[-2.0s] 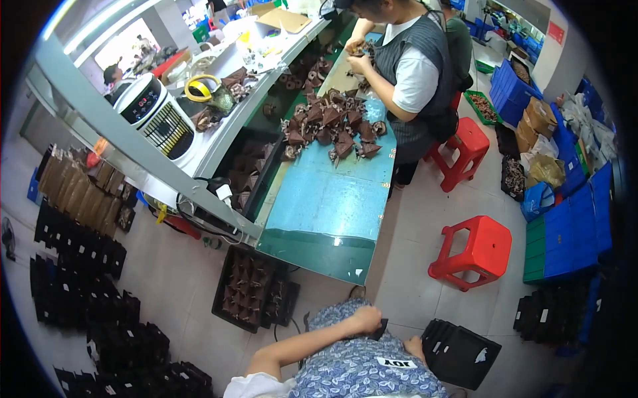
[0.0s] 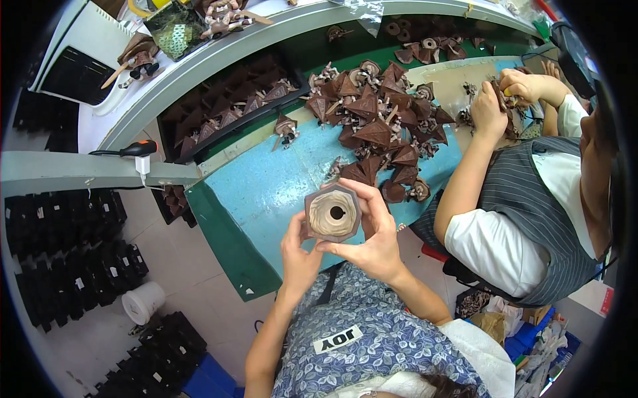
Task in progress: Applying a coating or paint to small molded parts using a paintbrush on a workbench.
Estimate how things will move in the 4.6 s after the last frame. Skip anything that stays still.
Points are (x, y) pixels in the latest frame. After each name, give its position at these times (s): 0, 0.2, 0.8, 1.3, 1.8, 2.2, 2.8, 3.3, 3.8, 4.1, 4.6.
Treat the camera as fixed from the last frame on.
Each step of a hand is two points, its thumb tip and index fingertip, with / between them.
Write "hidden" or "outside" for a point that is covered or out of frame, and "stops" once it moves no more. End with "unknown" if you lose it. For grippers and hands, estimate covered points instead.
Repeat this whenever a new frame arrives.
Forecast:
brown hexagonal molded part with center hole: (333, 213) (335, 214) (330, 228) (334, 231) (339, 228) (290, 264) (323, 277) (326, 289) (319, 241) (318, 229) (327, 225)
left hand: (326, 234)/(312, 211) (338, 238)/(314, 204) (348, 241)/(323, 205) (351, 242)/(341, 217) (350, 238)/(349, 211) (316, 260)/(301, 255) (345, 275)/(331, 270) (349, 291)/(334, 285) (345, 237)/(327, 230) (346, 227)/(325, 211) (346, 242)/(315, 197)
right hand: (321, 248)/(344, 180) (322, 249)/(345, 183) (324, 265)/(342, 203) (324, 261)/(350, 214) (326, 256)/(357, 214) (346, 282)/(353, 263) (361, 306)/(364, 302) (355, 318)/(356, 314) (348, 282)/(349, 277) (345, 256)/(349, 244) (321, 238)/(334, 198)

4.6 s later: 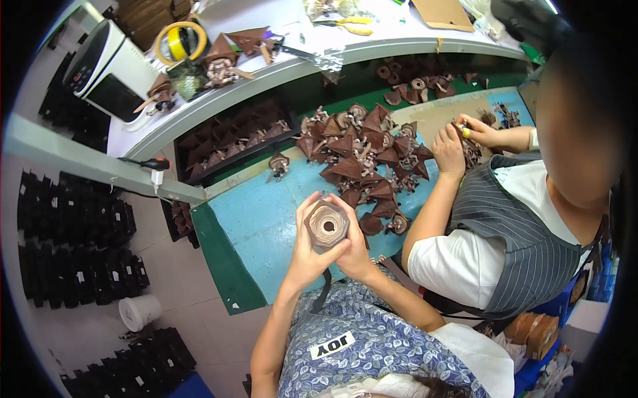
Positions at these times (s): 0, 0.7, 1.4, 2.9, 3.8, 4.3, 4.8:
brown hexagonal molded part with center hole: (327, 225) (352, 193) (343, 191) (271, 343) outside (160, 390) (104, 321)
left hand: (347, 242)/(315, 197) (263, 331)/(248, 332) (257, 327)/(245, 328) (302, 344)/(293, 344) outside (161, 385)/(156, 385) (106, 321)/(104, 319)
right hand: (321, 238)/(335, 198) (329, 201)/(348, 182) (322, 196)/(332, 183) (277, 354)/(269, 345) outside (167, 365)/(167, 357) (213, 332)/(215, 336)

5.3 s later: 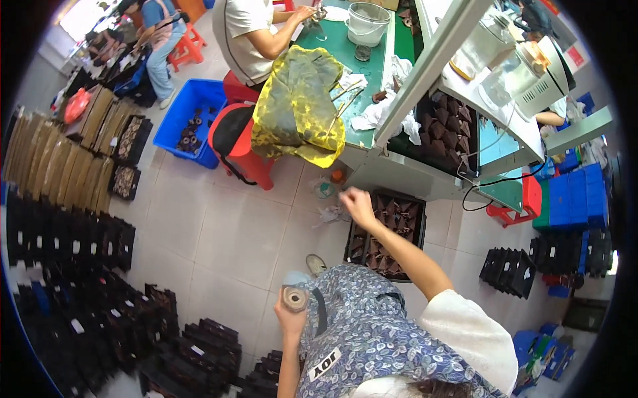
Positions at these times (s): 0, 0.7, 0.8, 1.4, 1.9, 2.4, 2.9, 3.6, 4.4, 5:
brown hexagonal molded part with center hole: (294, 298) (235, 181) (240, 168) (257, 232) (254, 262) (240, 224) (244, 197) (235, 174) (225, 146) (233, 151)
clear plastic bottle with green handle: (323, 188) hidden hidden hidden (318, 188) (278, 182) (238, 199) (233, 145) (219, 166) (251, 158)
green bottle cap: (325, 187) hidden hidden hidden hidden (307, 189) (233, 160) (216, 87) (310, 97) (305, 90)
wooden-handled paintbrush: hidden (345, 127) (344, 137) hidden hidden hidden (253, 174) (269, 78) hidden hidden
left hand: (308, 293)/(299, 293) (244, 184)/(239, 178) (249, 171)/(244, 165) (264, 235)/(260, 230) (261, 262)/(256, 258) (255, 225)/(249, 221) (244, 202)/(264, 210) (266, 165)/(281, 172) (235, 147)/(235, 150) (237, 149)/(250, 150)
right hand: (344, 196)/(349, 199) (341, 137)/(349, 139) (342, 139)/(345, 140) (341, 210)/(345, 209) (329, 194)/(336, 190) (304, 198)/(315, 192) (228, 178)/(249, 165) (206, 129)/(204, 100) (307, 102)/(317, 97) (276, 103)/(290, 82)

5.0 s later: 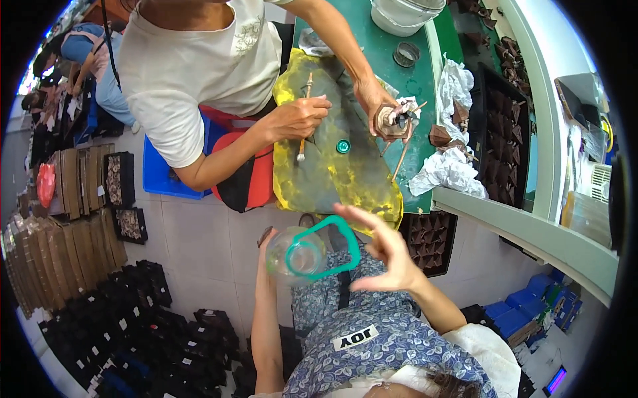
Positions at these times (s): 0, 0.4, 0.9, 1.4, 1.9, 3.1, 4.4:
brown hexagonal molded part with center hole: (265, 237) (269, 243) (260, 261) (252, 272) (270, 271) (263, 270) (266, 284)
clear plastic bottle with green handle: (296, 255) (312, 229) (304, 217) (294, 221) (277, 222) (298, 228) (307, 222)
wooden-handled paintbrush: hidden (362, 207) (347, 217) hidden hidden hidden hidden
left hand: (268, 233)/(284, 228) (280, 234)/(294, 232) (264, 246)/(274, 241) (251, 260)/(258, 253) (272, 257)/(278, 246) (270, 258)/(275, 251) (273, 271)/(278, 265)
right hand: (351, 286)/(351, 212) (330, 242)/(342, 193) (329, 204)/(325, 175) (312, 206)/(318, 176) (311, 213)/(309, 187) (309, 234)/(318, 187) (312, 214)/(328, 180)

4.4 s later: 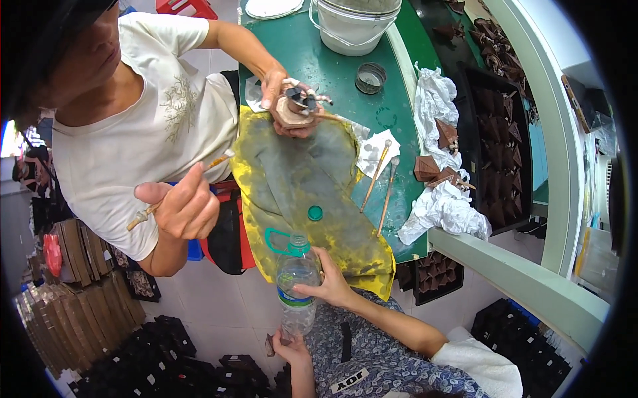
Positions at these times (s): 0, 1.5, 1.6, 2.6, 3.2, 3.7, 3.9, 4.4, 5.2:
brown hexagonal molded part with center hole: (270, 344) (263, 356) (263, 355) (256, 360) stops
left hand: (275, 332)/(280, 324) (272, 341)/(271, 338) (271, 341)/(270, 338) (264, 347)/(263, 345) stops
right hand: (295, 288)/(307, 246) (303, 280)/(307, 245) stops

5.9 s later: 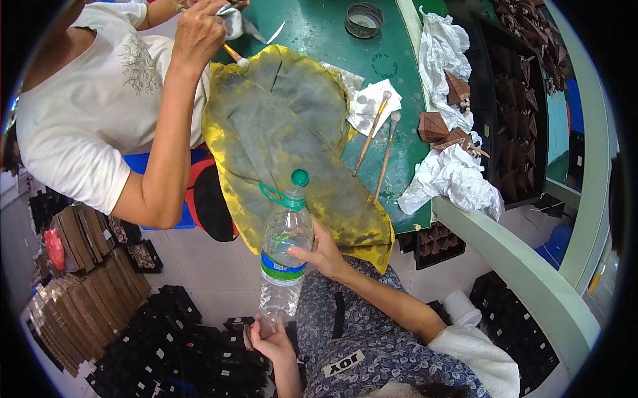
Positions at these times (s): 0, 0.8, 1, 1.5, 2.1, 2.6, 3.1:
brown hexagonal molded part with center hole: (247, 336) (258, 307) (268, 292) (284, 311) (300, 306) (292, 306) (288, 298)
clear plastic bottle with green handle: (284, 261) (283, 276) (285, 312) (312, 237) (314, 198) (320, 191) hidden
left hand: (254, 324)/(254, 320) (263, 296)/(263, 291) (274, 281)/(277, 271) (292, 303)/(291, 302) (305, 300)/(304, 299) (299, 299)/(296, 298) (306, 294)/(292, 289)
right hand: (290, 250)/(294, 217) (287, 289)/(294, 235) (290, 312)/(291, 272) (322, 236)/(331, 214) (325, 192)/(340, 174) (349, 231)/(350, 231) (367, 219)/(364, 214)

